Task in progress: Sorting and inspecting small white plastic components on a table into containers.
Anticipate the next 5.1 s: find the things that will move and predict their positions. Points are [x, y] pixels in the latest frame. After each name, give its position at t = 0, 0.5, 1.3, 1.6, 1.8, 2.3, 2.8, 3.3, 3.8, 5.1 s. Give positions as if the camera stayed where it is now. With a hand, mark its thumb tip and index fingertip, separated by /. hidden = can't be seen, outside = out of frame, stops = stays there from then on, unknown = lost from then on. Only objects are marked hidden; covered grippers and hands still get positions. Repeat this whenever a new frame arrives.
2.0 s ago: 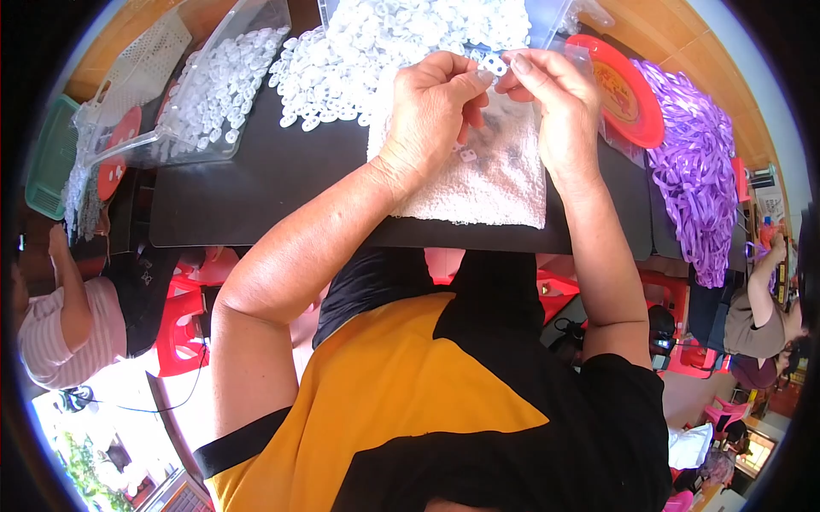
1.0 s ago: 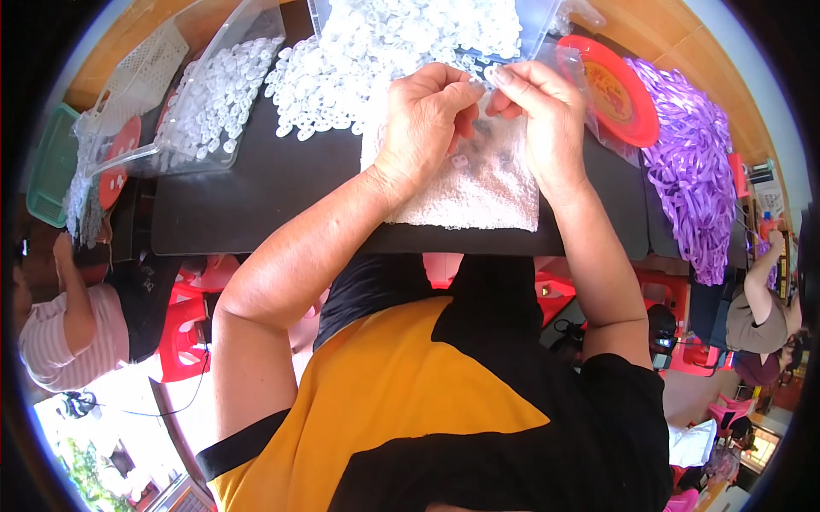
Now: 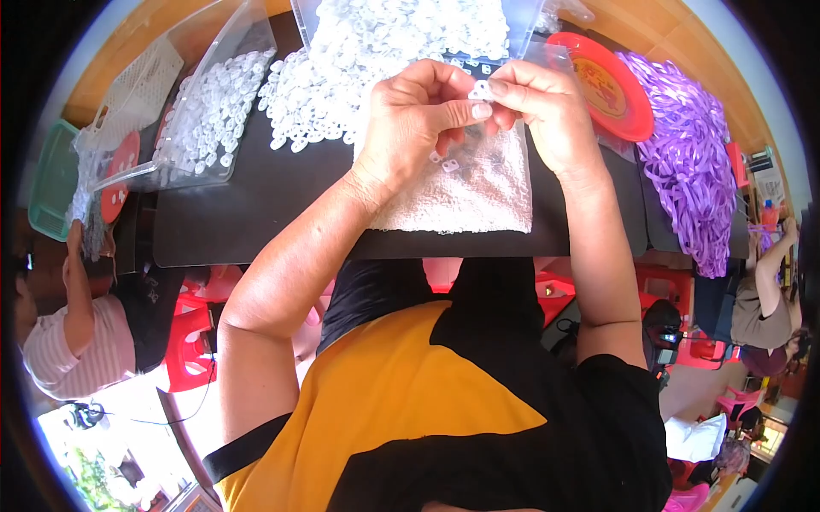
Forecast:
small white plastic component: [480, 91] [480, 93] [483, 108] [485, 93] [482, 93] [481, 95] [481, 86] [467, 92] [548, 116] hidden
left hand: [485, 101]/[473, 94] [486, 108]/[482, 84] [494, 128]/[491, 97] [490, 112]/[477, 82] [488, 112]/[477, 82] [486, 106]/[483, 89] [476, 97]/[472, 103] [466, 100]/[465, 109] [471, 94]/[471, 100] [486, 117]/[491, 114]
right hand: [495, 82]/[487, 95] [496, 82]/[489, 106] [495, 92]/[488, 121] [501, 83]/[491, 107] [499, 83]/[488, 106] [493, 88]/[489, 101] [492, 83]/[489, 91] [474, 92]/[476, 105] [552, 111]/[560, 110] [566, 139]/[580, 144]

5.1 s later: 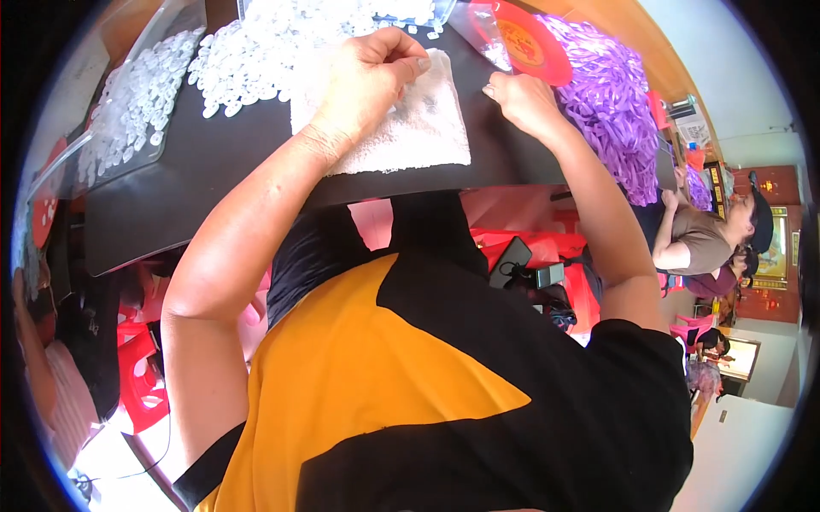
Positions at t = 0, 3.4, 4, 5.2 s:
left hand: [422, 63]/[426, 62] [336, 40]/[338, 36] stops
right hand: [491, 89]/[504, 93] [656, 333]/[644, 310] [335, 152]/[316, 108] [573, 273]/[542, 236]

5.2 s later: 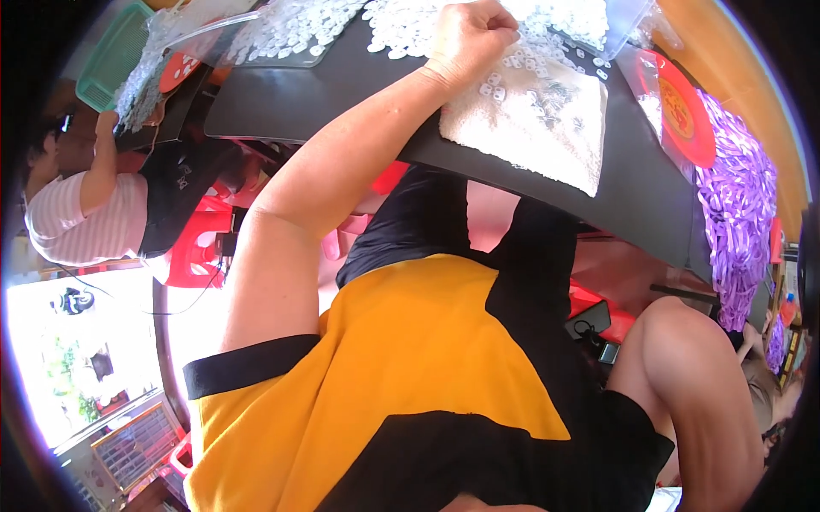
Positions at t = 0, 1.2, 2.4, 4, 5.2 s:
left hand: [506, 34]/[508, 30] [502, 37]/[502, 29] [520, 51]/[521, 45] [520, 77]/[518, 78] [525, 42]/[528, 51]
right hand: [647, 308]/[631, 261] [672, 177]/[644, 148] [534, 100]/[534, 95] [606, 82]/[606, 77] [549, 56]/[544, 42]

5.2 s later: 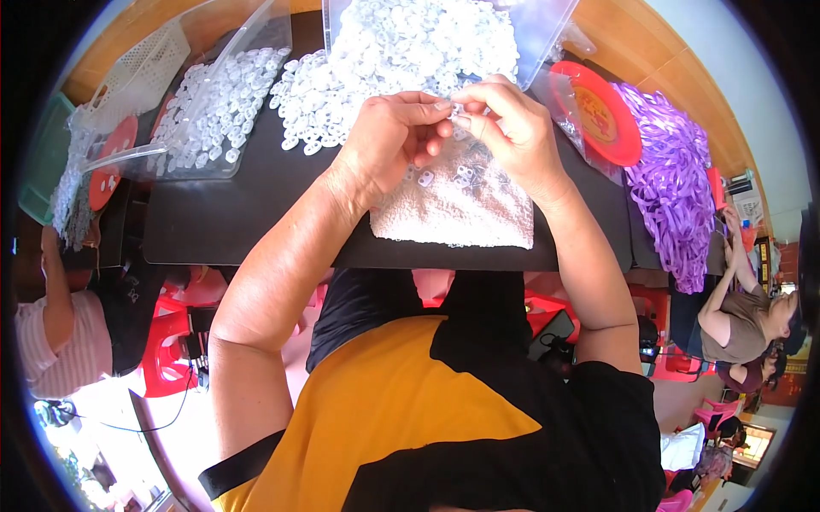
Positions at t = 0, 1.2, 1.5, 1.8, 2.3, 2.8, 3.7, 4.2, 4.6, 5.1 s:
right hand: [470, 116]/[464, 103] [466, 117]/[476, 112] [473, 118]/[475, 103] [466, 125]/[466, 108] [466, 124]/[469, 116] [461, 124]/[467, 118] [457, 123]/[464, 123] [518, 97]/[517, 89] [518, 101]/[511, 96] [509, 101]/[502, 90]

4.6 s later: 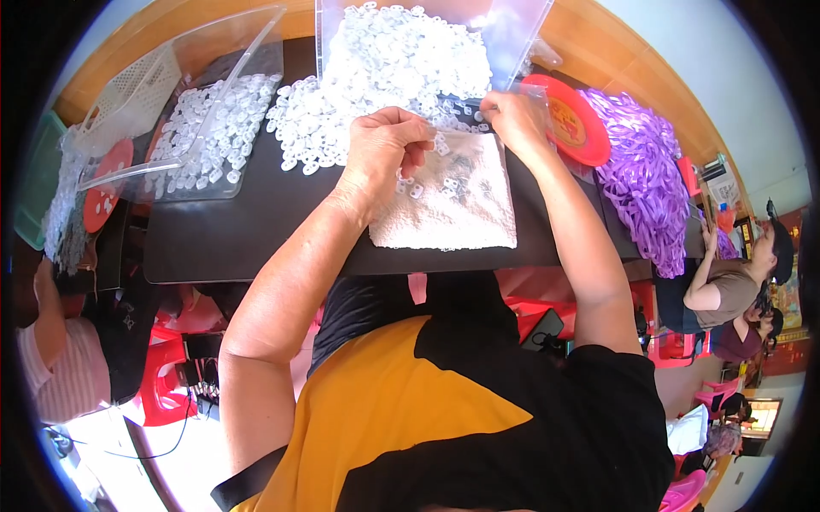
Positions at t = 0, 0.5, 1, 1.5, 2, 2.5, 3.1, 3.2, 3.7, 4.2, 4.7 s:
left hand: [430, 129]/[427, 130] [427, 131]/[427, 131] [427, 129]/[427, 131] [428, 128]/[427, 128] [425, 124]/[423, 123] [432, 127]/[431, 128] [439, 132]/[437, 133] [436, 131]/[435, 133] [445, 116]/[442, 116] [454, 120]/[455, 120] [456, 120]/[457, 122]
right hand: [493, 115]/[486, 111] [485, 116]/[477, 106] [480, 155]/[483, 151] [475, 167]/[468, 168] [449, 162]/[448, 162] [461, 130]/[462, 129] [458, 124]/[453, 123] [461, 118]/[451, 115] [472, 119]/[462, 108] [474, 118]/[467, 107] [474, 120]/[469, 110]

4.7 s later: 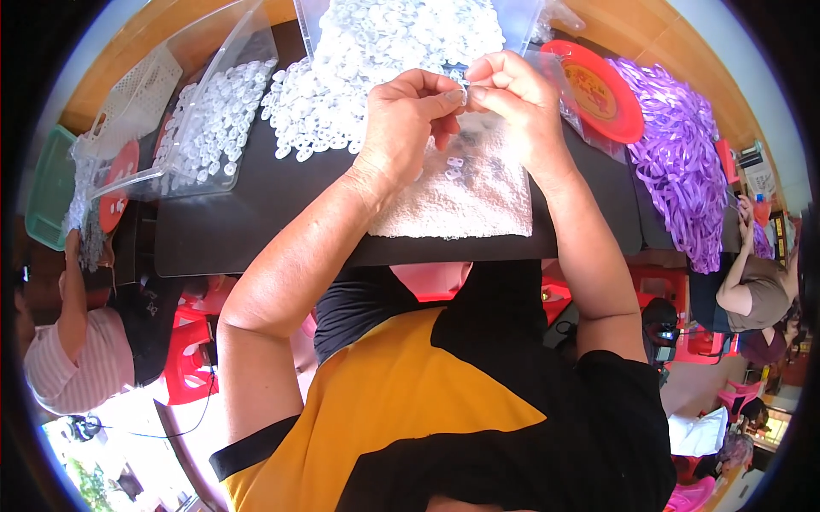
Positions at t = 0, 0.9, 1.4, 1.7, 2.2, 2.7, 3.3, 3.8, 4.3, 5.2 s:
small translucent white plastic component: [465, 92] [464, 95] [462, 95] [465, 91] [458, 96] [453, 86] [506, 57] hidden hidden hidden
left hand: [457, 92]/[459, 94] [459, 97]/[459, 96] [455, 94]/[456, 95] [452, 93]/[450, 95] [461, 99]/[460, 105] [447, 91]/[448, 98] [437, 77]/[436, 81] [423, 72]/[424, 77] [434, 76]/[434, 82] [452, 91]/[451, 96]
right hand: [479, 91]/[472, 80] [473, 94]/[470, 84] [472, 96]/[471, 85] [476, 93]/[476, 81] [472, 98]/[468, 82] [465, 89]/[468, 82] [505, 59]/[508, 60] [493, 79]/[494, 75] [488, 84]/[492, 79] [477, 77]/[471, 82]

